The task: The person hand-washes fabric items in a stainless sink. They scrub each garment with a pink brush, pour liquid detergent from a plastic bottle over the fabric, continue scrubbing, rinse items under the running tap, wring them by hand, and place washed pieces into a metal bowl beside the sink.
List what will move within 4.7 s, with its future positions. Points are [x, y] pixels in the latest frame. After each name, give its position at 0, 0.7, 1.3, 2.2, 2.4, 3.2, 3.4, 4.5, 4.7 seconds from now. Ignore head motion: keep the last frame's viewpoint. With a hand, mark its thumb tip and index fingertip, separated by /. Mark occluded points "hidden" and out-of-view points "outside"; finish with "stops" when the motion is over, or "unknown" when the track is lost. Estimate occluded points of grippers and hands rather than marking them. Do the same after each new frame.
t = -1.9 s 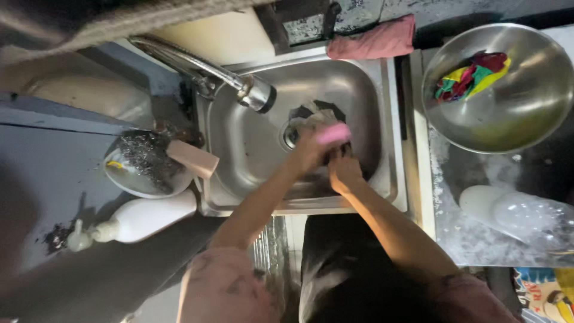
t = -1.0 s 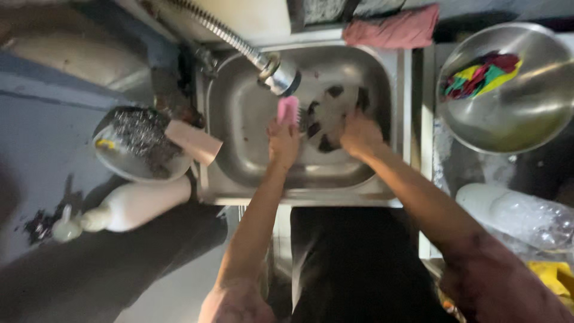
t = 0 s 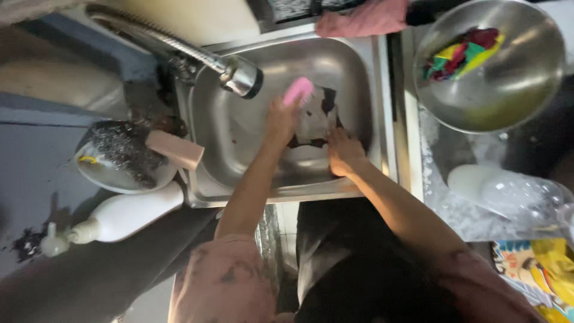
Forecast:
pink scrub brush: [298, 92] [307, 95] [250, 105] [331, 111] [331, 102] [322, 110] [324, 110] [240, 128] [276, 110]
round black and grey cloth: [314, 118] [317, 129] [298, 102] [311, 100] [307, 98] [308, 97] [306, 99] [317, 106] [321, 110]
left hand: [297, 103]/[298, 91] [300, 107]/[302, 91] [263, 112]/[248, 95] [314, 111]/[313, 101] [309, 100]/[307, 90] [292, 99]/[289, 94] [302, 103]/[299, 99] [247, 132]/[229, 117] [285, 122]/[271, 99]
right hand: [334, 156]/[330, 132] [334, 158]/[333, 137] [299, 129]/[288, 120] [334, 151]/[331, 140] [332, 153]/[329, 142] [329, 153]/[320, 134] [328, 152]/[322, 134] [311, 121]/[317, 92] [321, 134]/[328, 115]

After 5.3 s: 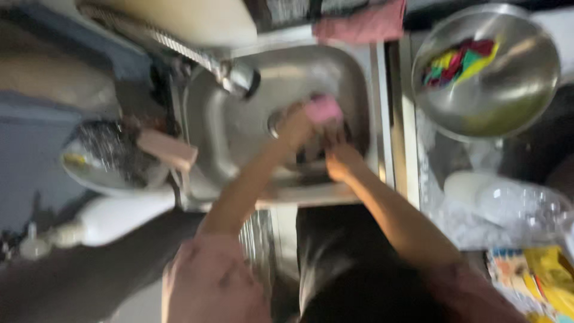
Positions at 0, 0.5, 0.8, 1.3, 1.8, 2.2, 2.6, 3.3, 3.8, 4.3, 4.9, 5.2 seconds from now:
pink scrub brush: [323, 110] [302, 109] [294, 93] [319, 120] [330, 118] [283, 91] [323, 115] [257, 114] [331, 116] [331, 118] [272, 89] [282, 94]
round black and grey cloth: [315, 128] [310, 121] [299, 107] [303, 106] [300, 106] [307, 115] [300, 101] [320, 114] [322, 107] [317, 107] [315, 119] [316, 118]
left hand: [305, 103]/[305, 97] [308, 119]/[312, 103] [294, 112]/[305, 92] [286, 97]/[286, 94] [298, 99]/[293, 91] [292, 103]/[292, 96] [290, 89]/[286, 84] [272, 127]/[260, 110] [296, 102]/[295, 94] [304, 102]/[299, 97] [274, 95]/[279, 107] [286, 99]/[276, 105]
right hand: [329, 158]/[323, 140] [325, 159]/[316, 131] [323, 149]/[315, 123] [324, 162]/[324, 142] [327, 160]/[326, 139] [324, 158]/[326, 137] [326, 163]/[326, 137] [322, 137]/[321, 109] [339, 156]/[332, 130] [338, 159]/[334, 140] [337, 157]/[328, 131] [334, 157]/[326, 131]

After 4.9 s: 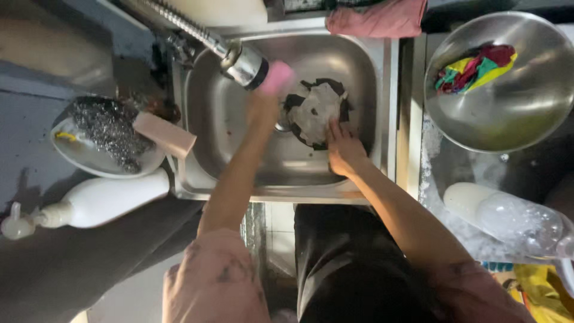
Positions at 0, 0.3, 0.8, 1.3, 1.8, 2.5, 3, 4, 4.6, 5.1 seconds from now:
pink scrub brush: [275, 78] [286, 84] [247, 108] [263, 113] [332, 114] [329, 111] [334, 104] [292, 98] [303, 81] [281, 82]
round black and grey cloth: [317, 113] [318, 112] [320, 109] [321, 119] [323, 104] [319, 100] [317, 99] [328, 110] stops
left hand: [277, 84]/[281, 98] [289, 89]/[279, 94] [252, 118]/[242, 100] [268, 126]/[259, 107] [328, 120]/[326, 116] [296, 80]/[298, 83] [314, 97]/[309, 82] [290, 111]/[283, 105] [306, 87]/[304, 83] [289, 103]/[282, 82]
right hand: [336, 154]/[330, 126] [333, 153]/[327, 125] [325, 130]/[325, 121] [340, 131]/[355, 105] [338, 161]/[337, 139] [332, 161]/[335, 135] [332, 159]/[337, 135] [340, 157]/[340, 133] [341, 156]/[334, 128] [414, 239]/[422, 223]

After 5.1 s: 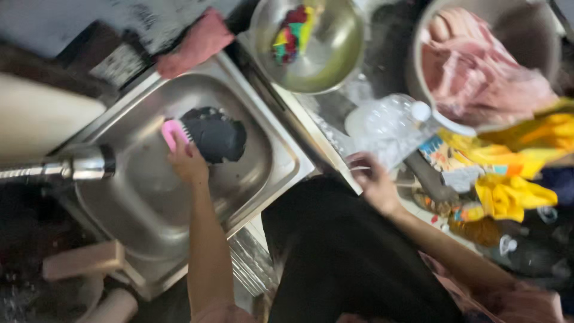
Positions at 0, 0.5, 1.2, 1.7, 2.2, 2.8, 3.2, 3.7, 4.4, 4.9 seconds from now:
pink scrub brush: [175, 135] [190, 137] [184, 133] [184, 133] [184, 133] [184, 133] [184, 133] [184, 133] [184, 133] [185, 137]
clear plastic detergent bottle: [386, 127] [375, 113] [167, 204] [178, 206] [180, 201] [181, 187] [178, 177] [190, 185] [209, 189] [375, 123]
left hand: [192, 146]/[173, 134] [215, 152]/[201, 141] [196, 230]/[151, 217] [201, 246]/[155, 243] [217, 234]/[197, 234] [225, 229]/[218, 226] [228, 222]/[223, 217] [234, 226]/[225, 221] [237, 222]/[206, 212] [197, 145]/[169, 130]
right hand: [352, 175]/[349, 159] [347, 145]/[360, 107] [178, 144]/[169, 138] [192, 178]/[179, 187] [188, 176]/[169, 195] [195, 164]/[166, 189] [190, 155]/[158, 173] [205, 159]/[176, 189] [229, 217]/[201, 166] [361, 140]/[390, 110]

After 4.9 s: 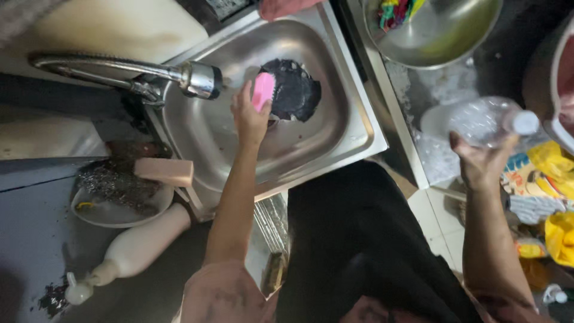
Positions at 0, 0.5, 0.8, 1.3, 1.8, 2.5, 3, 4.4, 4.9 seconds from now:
pink scrub brush: [263, 91] [266, 92] [266, 81] [264, 73] [280, 73] [245, 72] [278, 93] [256, 71] [242, 78]
round black and grey cloth: [291, 90] [291, 90] [293, 89] [291, 85] [284, 91] [281, 89] [300, 82] [292, 95] [288, 95]
left hand: [271, 101]/[251, 80] [275, 106]/[253, 81] [274, 104]/[269, 76] [275, 83]/[267, 83] [269, 67]/[270, 77] [251, 83]/[247, 82] [285, 109]/[281, 86] [281, 73]/[276, 75] [250, 76]/[255, 79]
right hand: [450, 138]/[498, 113] [387, 173]/[384, 158] [314, 126]/[307, 104] [320, 134]/[311, 107] [321, 130]/[313, 103] [319, 126]/[310, 106] [317, 109]/[306, 87] [323, 130]/[308, 109] [324, 129]/[307, 109]

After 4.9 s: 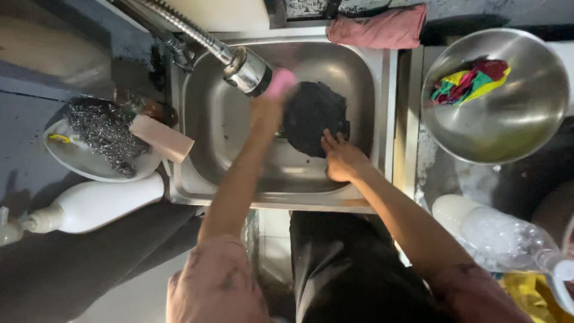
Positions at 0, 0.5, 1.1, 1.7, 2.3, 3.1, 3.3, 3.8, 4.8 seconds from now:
pink scrub brush: [280, 84] [312, 91] [242, 119] [267, 107] [291, 92] [311, 101] [244, 88] [240, 146] [240, 146]
round black and grey cloth: [314, 118] [320, 122] [313, 120] [311, 112] [314, 115] [305, 111] [305, 111] [279, 134] [308, 111]
chrome flexible faucet head: [248, 72] [248, 72] [248, 72] [248, 72] [248, 72] [248, 72] [248, 72] [254, 59] [264, 53]
left hand: [287, 84]/[290, 88] [313, 99]/[317, 86] [256, 128]/[246, 109] [278, 116]/[273, 94] [283, 82]/[281, 88] [296, 96]/[289, 91] [254, 88]/[253, 91] [167, 48]/[175, 42] [315, 85]/[311, 77]
right hand: [333, 166]/[325, 138] [334, 162]/[324, 137] [310, 104]/[322, 82] [324, 160]/[332, 143] [332, 163]/[325, 129] [335, 161]/[329, 131] [336, 152]/[329, 126] [248, 73]/[249, 38] [315, 117]/[324, 87]

